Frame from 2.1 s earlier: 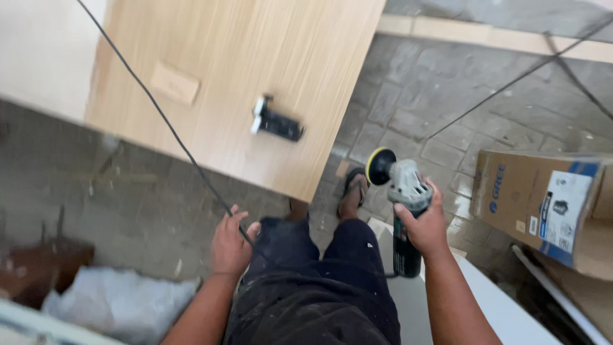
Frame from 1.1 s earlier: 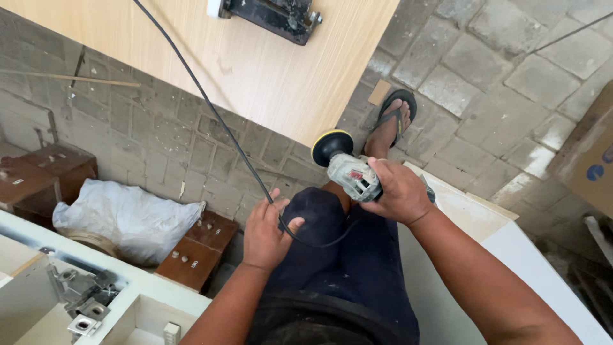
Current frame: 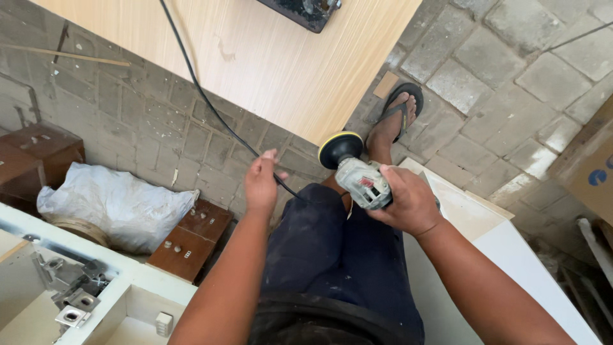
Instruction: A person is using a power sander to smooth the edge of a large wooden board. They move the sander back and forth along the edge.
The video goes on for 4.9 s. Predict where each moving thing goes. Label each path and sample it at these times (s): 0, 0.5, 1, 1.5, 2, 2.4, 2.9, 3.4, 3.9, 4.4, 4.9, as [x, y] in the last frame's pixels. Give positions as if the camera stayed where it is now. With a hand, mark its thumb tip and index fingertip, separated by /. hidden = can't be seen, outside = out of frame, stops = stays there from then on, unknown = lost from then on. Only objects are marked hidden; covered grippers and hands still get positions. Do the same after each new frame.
angle grinder with yellow sanding pad: [362, 182] [392, 141] [395, 144] [380, 148] [489, 14] outside outside outside outside outside outside
black power cord: [213, 109] [209, 96] [211, 99] [199, 88] [147, 26] outside outside outside outside outside outside
left hand: [267, 158]/[272, 151] [287, 121]/[290, 123] [287, 122]/[287, 125] [284, 133]/[285, 129] [316, 139]/[323, 109] [410, 33]/outside outside outside [394, 50]/outside outside outside
right hand: [364, 203]/[382, 165] [386, 168]/[421, 127] [391, 172]/[423, 129] [375, 176]/[406, 131] [460, 67]/outside outside outside outside [499, 22]/outside outside unknown

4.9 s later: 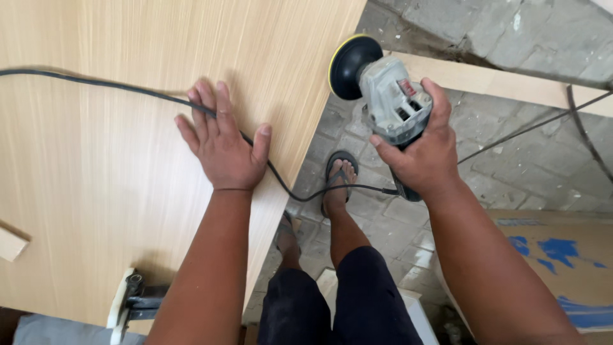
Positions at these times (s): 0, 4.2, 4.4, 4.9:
black power cord: [158, 96] [31, 107] stops

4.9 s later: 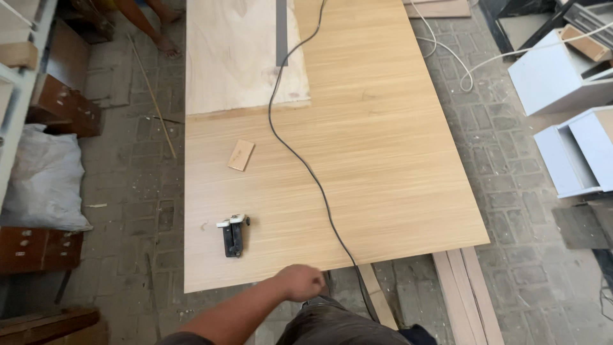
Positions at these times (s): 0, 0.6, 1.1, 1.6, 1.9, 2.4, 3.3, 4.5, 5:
angle grinder with yellow sanding pad: hidden [581, 334] [598, 341] [517, 319] [495, 306] [427, 295] [447, 289] [491, 283] [512, 280]
left hand: [317, 286]/[309, 292] outside/[533, 328] outside outside/[494, 319] [410, 275]/[406, 257] [376, 280]/[367, 244] [374, 282]/[364, 244] [369, 282]/[359, 243] [365, 280]/[355, 241]

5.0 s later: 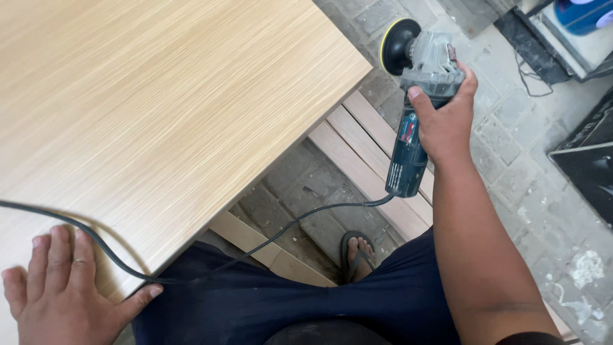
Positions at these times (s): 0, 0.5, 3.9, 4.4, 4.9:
angle grinder with yellow sanding pad: [421, 101] [349, 168] [401, 92] [387, 105] [464, 117]
right hand: [416, 91]/[456, 64] [338, 207]/[377, 140] [396, 65]/[378, 68] [382, 80]/[370, 84] [465, 83]/[442, 95]

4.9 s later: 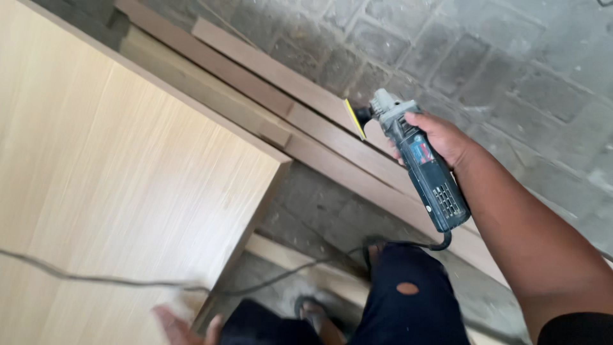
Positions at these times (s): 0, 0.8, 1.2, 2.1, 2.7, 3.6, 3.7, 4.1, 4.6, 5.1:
angle grinder with yellow sanding pad: [416, 151] [360, 169] [333, 153] [322, 146] [310, 141] [326, 140] [331, 144] [332, 152] [342, 165] [338, 167]
left hand: [216, 315]/[161, 315] [300, 268]/[274, 246] [286, 222]/[259, 224] [291, 208]/[268, 219] [286, 202]/[267, 216] stops
right hand: [406, 116]/[390, 129] [323, 130]/[349, 152] [293, 127]/[334, 140] [287, 119]/[320, 131] [271, 115]/[309, 128] [278, 114]/[323, 131] [295, 119]/[327, 131] [301, 129]/[321, 138] [319, 138]/[341, 145] [313, 138]/[336, 145]

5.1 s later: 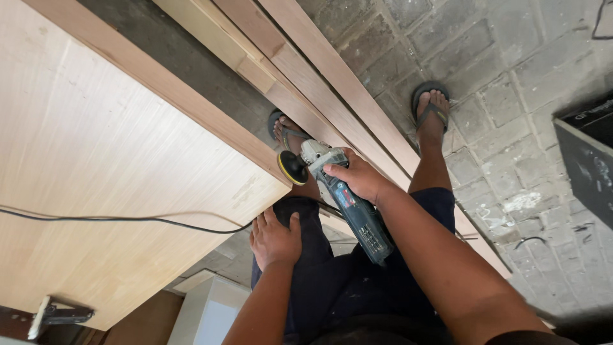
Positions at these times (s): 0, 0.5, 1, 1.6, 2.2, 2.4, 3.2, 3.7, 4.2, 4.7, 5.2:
angle grinder with yellow sanding pad: [340, 192] [287, 164] [314, 190] [253, 115] outside [198, 80] outside [186, 37] outside [309, 116] [322, 147]
black power cord: [163, 220] [163, 220] [163, 220] [163, 220] [159, 200] [145, 159] [135, 100] [138, 105] [184, 183] [206, 239] [233, 240]
left hand: [293, 212]/[267, 208] [296, 217]/[272, 209] [297, 216]/[272, 207] [338, 245]/[316, 200] [247, 266]/[240, 266] [147, 232]/[149, 232] [176, 189]/[146, 177] [180, 200]/[150, 175] [200, 287]/[204, 276] [271, 296]/[253, 290] [324, 274]/[321, 266]
right hand: [326, 166]/[338, 153] [260, 134]/[274, 130] [274, 166]/[305, 158] [212, 67]/[228, 106] outside [159, 25]/[177, 78] outside outside/[171, 35] outside [341, 129]/[291, 86] [357, 136]/[300, 152]

